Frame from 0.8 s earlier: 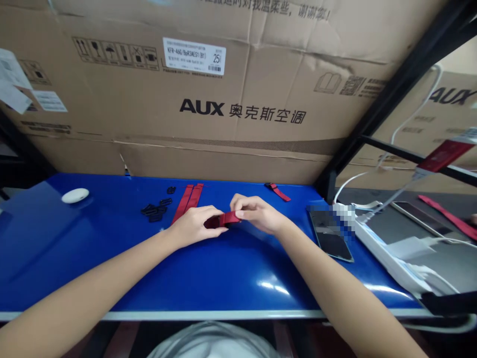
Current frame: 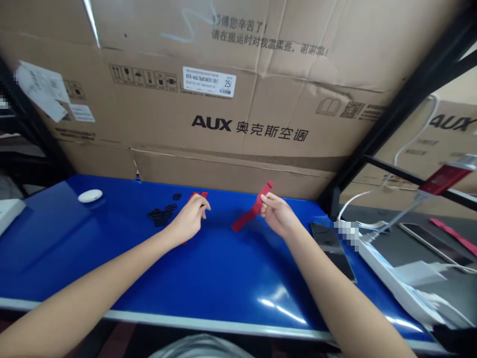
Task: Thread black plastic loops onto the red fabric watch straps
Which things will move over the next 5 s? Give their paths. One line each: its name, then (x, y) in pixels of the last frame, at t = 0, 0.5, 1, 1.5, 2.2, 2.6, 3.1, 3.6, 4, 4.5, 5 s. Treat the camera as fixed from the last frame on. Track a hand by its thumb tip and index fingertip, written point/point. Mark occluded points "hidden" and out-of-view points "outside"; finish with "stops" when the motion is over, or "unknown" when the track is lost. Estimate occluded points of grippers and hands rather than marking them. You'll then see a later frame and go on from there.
red fabric watch strap: (252, 212) (200, 222) (198, 205) stops
red fabric watch strap: (281, 205) (281, 205) (261, 206) (246, 215) (221, 221) (225, 226) (229, 226) (231, 215) (239, 206) (253, 200) (227, 214)
left hand: (205, 207)/(210, 212) (207, 207)/(206, 215) (171, 201)/(169, 204) (190, 204)/(181, 201) (228, 228)/(227, 218) (227, 234)/(230, 223) (228, 236)/(232, 225) (228, 230)/(229, 216) (226, 226)/(222, 234) (203, 220)/(197, 231) (226, 217)/(225, 226)
right hand: (259, 195)/(265, 200) (249, 209)/(248, 203) (253, 219)/(254, 220) (258, 217)/(249, 212) (230, 227)/(230, 215) (231, 222)/(237, 221) (232, 228)/(236, 230) (240, 213)/(241, 216) (251, 198)/(254, 199) (268, 188)/(273, 194) (232, 208)/(235, 210)

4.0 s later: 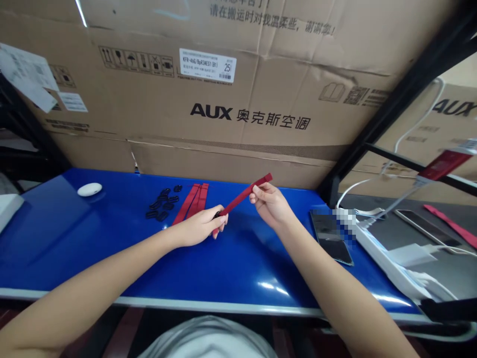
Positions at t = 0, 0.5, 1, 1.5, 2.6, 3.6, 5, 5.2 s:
red fabric watch strap: (242, 196) (256, 190) (231, 205) (223, 219) (253, 201) (246, 216) (247, 206) (249, 204)
left hand: (229, 216)/(225, 225) (207, 211)/(200, 222) (229, 208)/(227, 217) (205, 198)/(196, 202) (209, 206)/(212, 200) (229, 217)/(226, 203) (215, 221)/(212, 211) (213, 223)/(212, 214)
right hand: (254, 188)/(256, 190) (271, 178)/(276, 183) (234, 198)/(237, 200) (236, 205)/(240, 203) (270, 193)/(278, 191) (240, 213)/(240, 215) (241, 203)/(244, 202) (244, 198)/(248, 199)

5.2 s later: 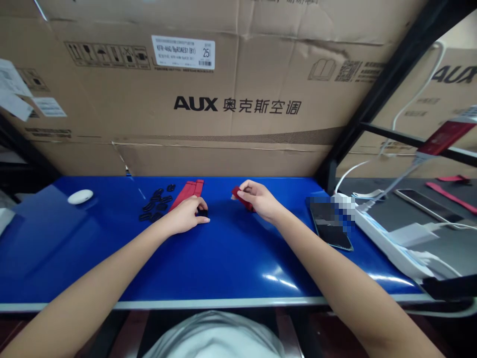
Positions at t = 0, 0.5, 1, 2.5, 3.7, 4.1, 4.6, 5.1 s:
red fabric watch strap: (241, 198) (233, 212) (236, 221) (228, 212) (221, 207) (220, 203) (216, 204) (212, 205)
black plastic loop: hidden hidden (241, 231) hidden hidden (229, 207) (226, 206) (220, 205)
black plastic loop: (203, 213) (211, 200) (216, 198) (219, 210) (218, 207) (211, 203) (207, 203) (207, 200)
left hand: (209, 220)/(207, 211) (216, 203)/(213, 199) (216, 203)/(218, 189) (219, 216)/(223, 206) (220, 208)/(217, 205) (210, 201)/(208, 201) (207, 200)/(204, 201) (200, 189)/(196, 193)
right hand: (236, 192)/(241, 193) (226, 209)/(229, 209) (225, 208)/(227, 208) (224, 207)/(227, 209) (225, 202)/(224, 196) (235, 207)/(235, 205) (227, 209)/(227, 205) (234, 201)/(229, 196)

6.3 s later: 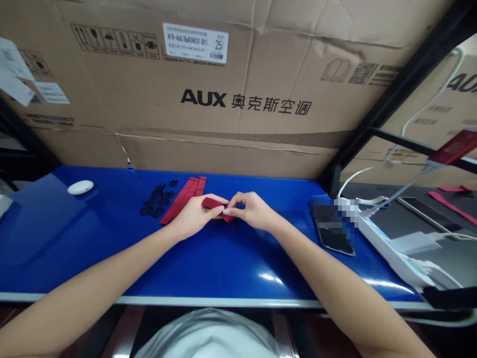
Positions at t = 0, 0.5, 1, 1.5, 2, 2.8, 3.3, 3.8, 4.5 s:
red fabric watch strap: (216, 205) (216, 204) (213, 201) (222, 202) (222, 207) (225, 207) (228, 212) (229, 209) (223, 201)
black plastic loop: hidden hidden hidden (239, 203) (240, 209) (241, 208) (245, 208) (230, 196) (222, 189)
black plastic loop: (225, 208) (224, 204) (222, 201) (227, 202) (223, 206) (223, 205) (231, 211) (230, 204) (223, 194)
left hand: (228, 209)/(229, 204) (226, 211)/(227, 198) (225, 208)/(219, 197) (219, 209)/(213, 197) (220, 207)/(215, 203) (218, 208)/(217, 204) (218, 216)/(217, 215) (224, 223)/(235, 214) (210, 204)/(204, 191)
right hand: (224, 210)/(228, 214) (226, 206)/(229, 202) (222, 211)/(224, 195) (231, 209)/(227, 197) (230, 215)/(221, 203) (225, 216)/(222, 205) (234, 216)/(228, 206) (238, 208)/(235, 193) (231, 206)/(230, 193)

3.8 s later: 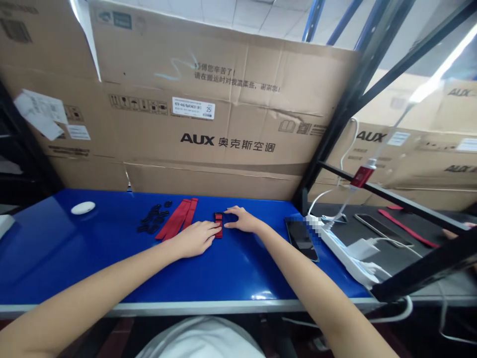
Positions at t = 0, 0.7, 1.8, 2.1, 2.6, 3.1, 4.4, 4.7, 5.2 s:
red fabric watch strap: (191, 212) (191, 212) (191, 212) (191, 212) (178, 207) (194, 213) (229, 228) stops
red fabric watch strap: (218, 226) (213, 218) (213, 218) (213, 218) (216, 215) (251, 204) (253, 209) stops
black plastic loop: (218, 214) (212, 208) (212, 208) (212, 208) (214, 206) hidden (250, 202) stops
black plastic loop: (218, 221) (213, 213) (213, 213) (213, 213) hidden hidden hidden hidden hidden
left hand: (214, 237)/(223, 230) (202, 222)/(197, 211) (207, 223)/(206, 213) (207, 225)/(205, 214) (184, 220)/(172, 214) (189, 221)/(188, 220) (168, 204)/(164, 204) (168, 203)/(164, 200) (178, 197)/(182, 202)
right hand: (226, 225)/(224, 212) (220, 223)/(219, 212) (219, 226)/(223, 212) (219, 226)/(223, 213) (222, 228)/(214, 218) (248, 218)/(246, 208) (214, 228)/(208, 224) (217, 228)/(211, 225) (214, 219)/(214, 222)

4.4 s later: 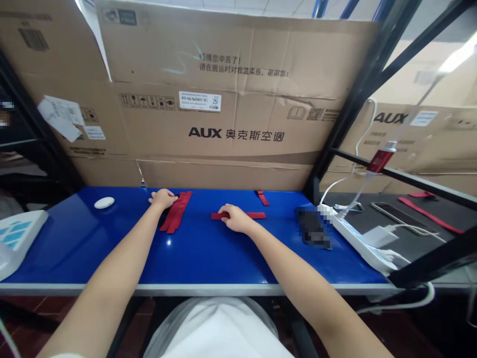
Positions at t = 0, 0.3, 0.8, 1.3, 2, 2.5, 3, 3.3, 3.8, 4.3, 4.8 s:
red fabric watch strap: (240, 216) (243, 216) (241, 215) (230, 209) (218, 209) (224, 209) (227, 208) (223, 214) (219, 217) (214, 212) (220, 217)
black plastic loop: hidden hidden (188, 191) (219, 204) (226, 207) hidden hidden hidden hidden hidden hidden
black plastic loop: hidden hidden hidden hidden hidden hidden (166, 200) (212, 207) (219, 210) (221, 213) (216, 210)
left hand: (179, 197)/(175, 198) (179, 197)/(176, 194) (189, 190)/(192, 195) (226, 209)/(223, 200) (225, 214)/(221, 204) (168, 205)/(158, 204) (172, 200)/(168, 198) (214, 203)/(214, 201) (220, 209)/(221, 204) (225, 215)/(224, 209) (219, 216)/(223, 210)
right hand: (224, 219)/(219, 215) (227, 218)/(222, 216) (225, 210)/(224, 213) (227, 208)/(228, 212) (222, 212)/(220, 207) (227, 205)/(230, 206) (226, 205)/(230, 205) (223, 210)/(226, 210) (224, 210)/(225, 211) (223, 208)/(224, 208) (226, 213)/(228, 214)

